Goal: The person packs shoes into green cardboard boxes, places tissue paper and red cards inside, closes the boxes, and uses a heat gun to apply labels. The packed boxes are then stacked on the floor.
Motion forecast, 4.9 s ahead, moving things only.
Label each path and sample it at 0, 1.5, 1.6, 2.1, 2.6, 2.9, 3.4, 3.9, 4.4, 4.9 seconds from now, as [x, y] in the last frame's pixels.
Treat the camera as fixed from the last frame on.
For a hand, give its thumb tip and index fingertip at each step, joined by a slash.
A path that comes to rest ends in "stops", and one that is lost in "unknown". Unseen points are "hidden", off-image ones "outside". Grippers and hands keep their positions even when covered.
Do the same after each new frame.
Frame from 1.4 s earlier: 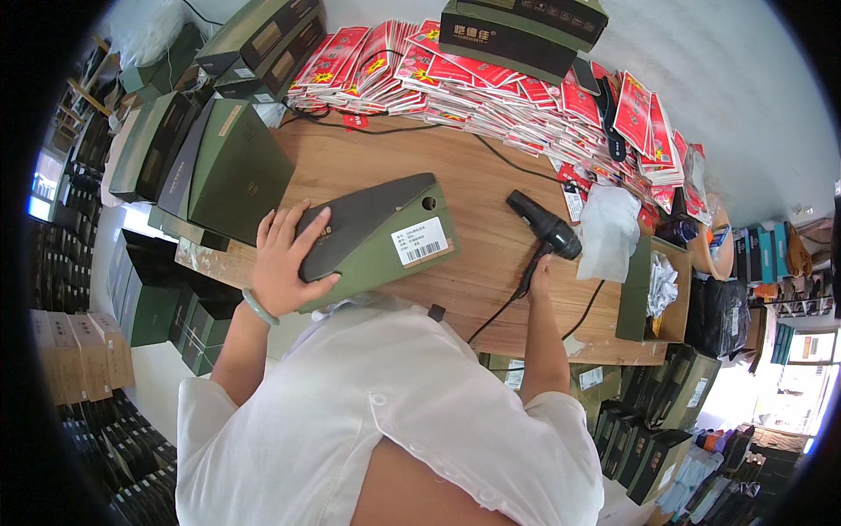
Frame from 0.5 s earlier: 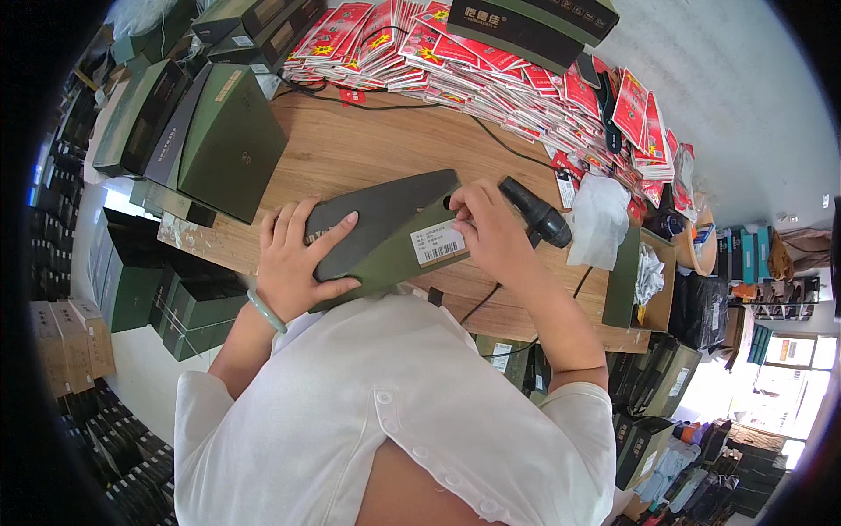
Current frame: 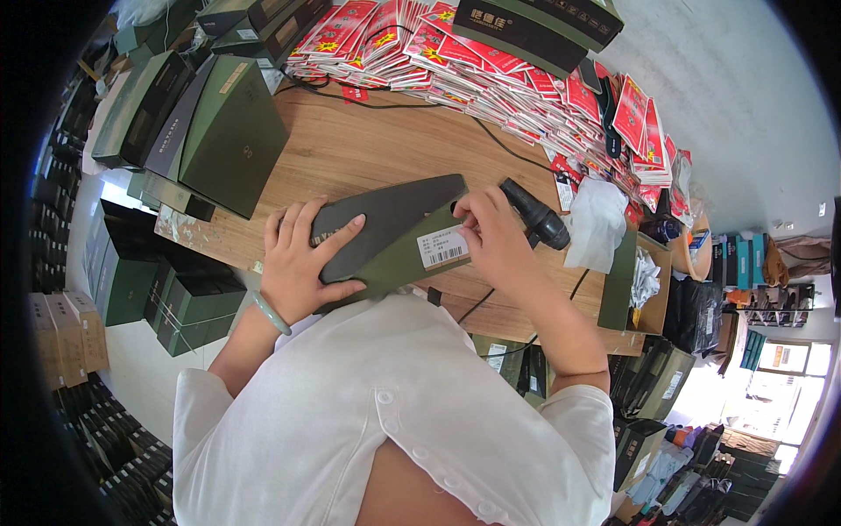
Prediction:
green shoe box with shipping label: [389, 237] [398, 244] [398, 244] [395, 223] [454, 153] [439, 128] stops
white barcode sticker: [443, 246] [441, 270] [441, 273] [480, 300] [483, 234] [472, 225] [315, 192] [274, 203] [266, 198] [264, 195]
green and black shoe box: [222, 134] [222, 134] [222, 134] [222, 134] [222, 134] [222, 134] [237, 138] [270, 194] stops
left hand: [358, 285]/[358, 221] [360, 291]/[366, 229] [360, 290]/[365, 229] [357, 268]/[361, 203] [426, 145]/[425, 107] [325, 103]/[297, 57] [221, 163]/[210, 95] [237, 245]/[258, 167] [249, 259]/[274, 209] [253, 259]/[279, 219]
right hand: [466, 231]/[465, 214] [470, 288]/[473, 282] [474, 289]/[475, 284] [491, 278]/[496, 276] [477, 245]/[518, 225] [470, 238]/[518, 228] [340, 214]/[386, 191] [302, 222]/[326, 199] [305, 217]/[322, 191] [303, 207]/[315, 187]

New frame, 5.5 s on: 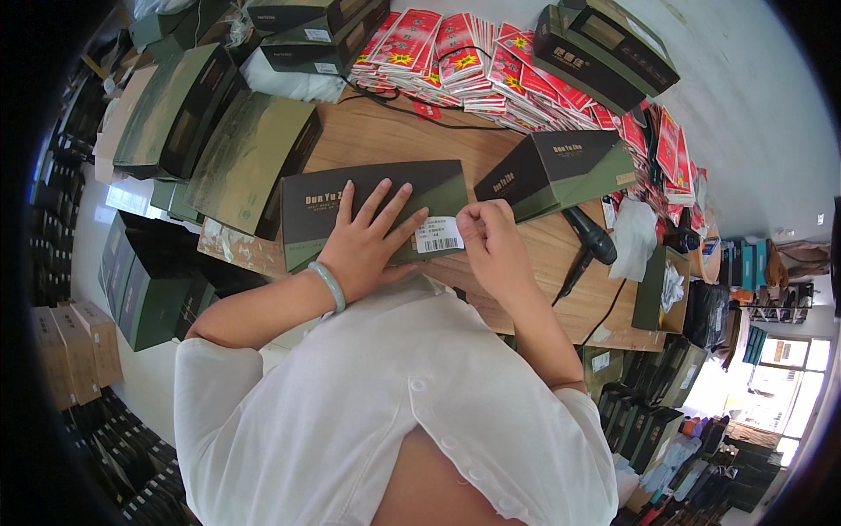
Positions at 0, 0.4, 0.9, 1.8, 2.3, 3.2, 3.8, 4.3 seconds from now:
green and black shoe box: [374, 216] [375, 220] [380, 217] [381, 219] [371, 215] [398, 210] [450, 213] [483, 222]
left hand: [406, 271]/[431, 223] [406, 288]/[440, 263] [396, 263]/[381, 271] [389, 239]/[386, 223] [394, 225]/[389, 206] [306, 314]/[291, 305] [262, 326]/[258, 325] [275, 325]/[276, 325]
right hand: [463, 221]/[467, 220] [470, 235]/[475, 224] [424, 266]/[446, 223] [421, 180]/[470, 143] [441, 172]/[471, 148] [439, 158]/[467, 136] [511, 142]/[533, 151] [546, 154]/[555, 163]

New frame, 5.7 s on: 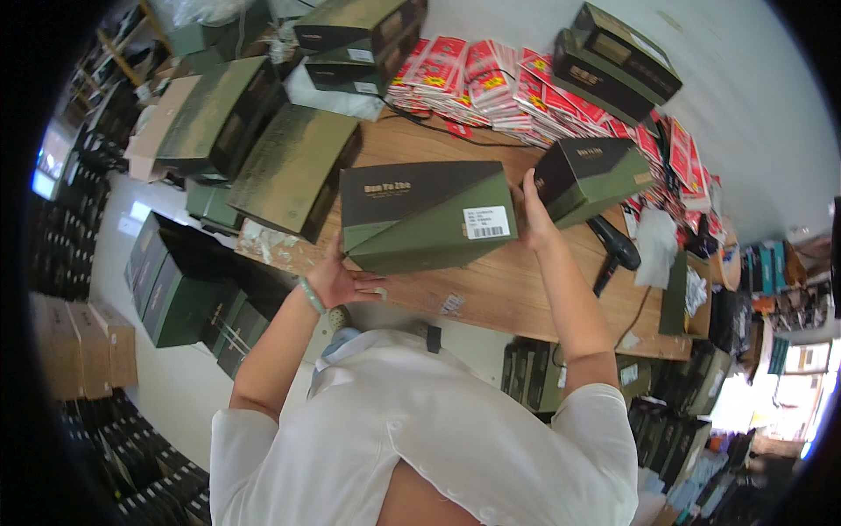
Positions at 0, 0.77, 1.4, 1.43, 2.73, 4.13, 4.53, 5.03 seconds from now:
green shoe box with shipping label: [590, 178] [590, 178] [590, 178] [590, 178] [570, 271] outside outside hidden
green and black shoe box: [427, 214] [286, 142] [187, 96] [186, 96] [198, 85] stops
left hand: [341, 231]/[369, 249] [207, 180]/[236, 153] [151, 143]/[157, 138] [151, 152]/[156, 147] [364, 295]/[363, 294] [394, 299]/[392, 296] [398, 302]/[396, 298] [378, 278]/[375, 277]
right hand: [530, 174]/[499, 191] [420, 167]/[397, 152] [210, 103]/[243, 90] [213, 102]/[246, 94] [556, 323]/[580, 334] outside outside [415, 420]/[411, 420]

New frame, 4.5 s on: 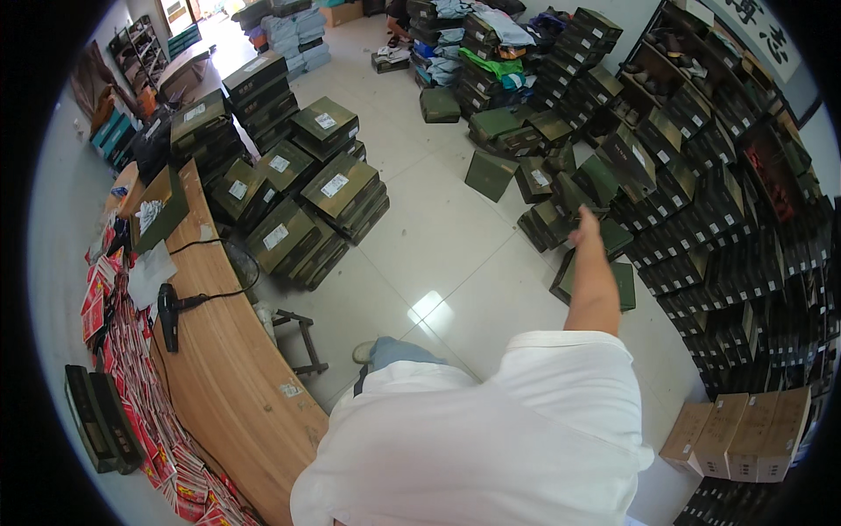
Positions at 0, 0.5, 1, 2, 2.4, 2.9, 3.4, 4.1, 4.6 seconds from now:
green and black shoe box: outside outside outside outside [280, 499] [270, 457] [198, 414] [225, 460] [249, 498]
left hand: [347, 406]/[349, 409] [351, 433]/[355, 434] [400, 457]/[402, 458] [377, 506]/[383, 501] [361, 510]/[359, 500] [347, 488]/[348, 477] [333, 467]/[325, 460] [350, 475]/[348, 485] [387, 492]/[384, 501]
right hand: [587, 208]/[588, 217] [408, 301]/[415, 299] [286, 330]/[284, 326] [315, 375]/[316, 370] [288, 404]/[299, 404] [271, 391]/[290, 394] [217, 349]/[233, 362] [233, 434]/[222, 425] [278, 445]/[260, 443]

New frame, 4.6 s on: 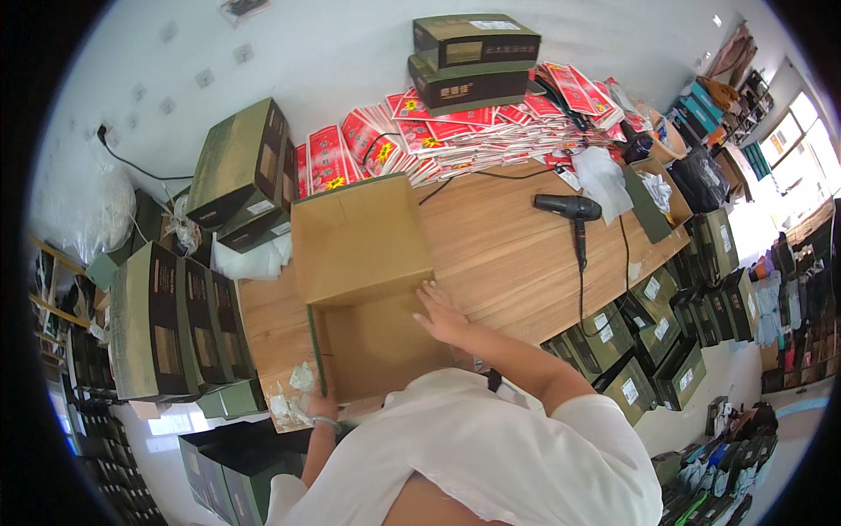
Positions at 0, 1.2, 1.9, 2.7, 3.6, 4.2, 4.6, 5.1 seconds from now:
green and black shoe box: [372, 296] [299, 321] hidden hidden [307, 325] stops
green shoe box with shipping label: [599, 337] [599, 337] [598, 336] [587, 336] [653, 325] [646, 328] [543, 292] [490, 280]
left hand: [332, 391]/[321, 379] [343, 383]/[327, 372] [535, 265]/[518, 252] [536, 260]/[521, 251] [547, 276]/[533, 262] [620, 320]/[578, 324] [517, 297]/[480, 292] [450, 289]/[424, 283]
right hand: [417, 318]/[421, 292] [535, 365]/[540, 359] [596, 369]/[596, 377] [578, 369]/[568, 368] [654, 346]/[635, 355] [662, 376]/[635, 375] [570, 336]/[548, 340] [558, 306]/[551, 302]

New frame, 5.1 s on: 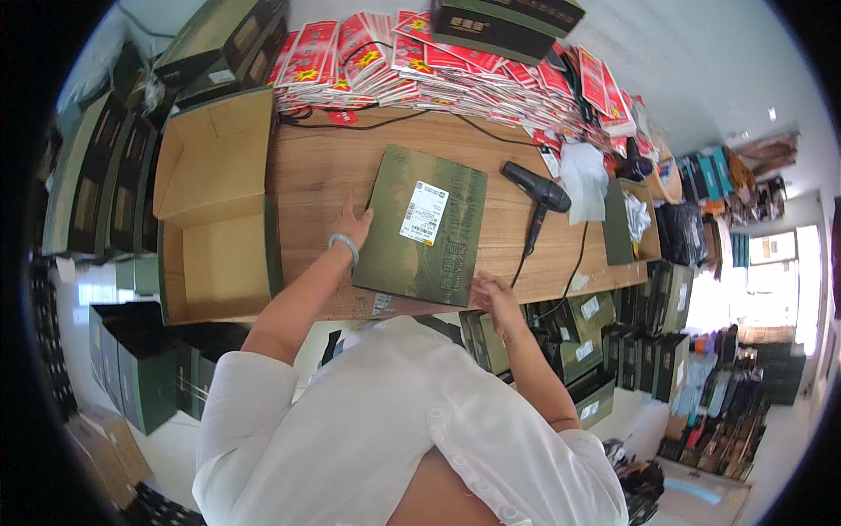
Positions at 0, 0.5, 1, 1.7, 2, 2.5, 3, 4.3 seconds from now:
green shoe box with shipping label: [422, 225] [423, 213] [416, 218] [433, 214] [421, 183] [414, 171] [415, 167] [424, 157]
tan suede boot: hidden hidden hidden hidden [418, 202] [408, 199] [411, 197] [517, 228]
tan suede boot: hidden hidden hidden [484, 245] [484, 245] [484, 245] [484, 245] [488, 189]
left hand: [377, 218]/[354, 202] [353, 222]/[333, 209] [344, 243]/[335, 248] [320, 209]/[341, 214] [312, 142]/[318, 142] [326, 137]/[307, 132] [367, 265]/[358, 242] [379, 268]/[347, 247]
right hand: [483, 281]/[478, 275] [474, 182]/[484, 176] [488, 232]/[481, 236] [535, 189]/[513, 197] [529, 148]/[522, 133] [400, 239]/[419, 196] [409, 211]/[421, 182] [525, 202]/[523, 199]

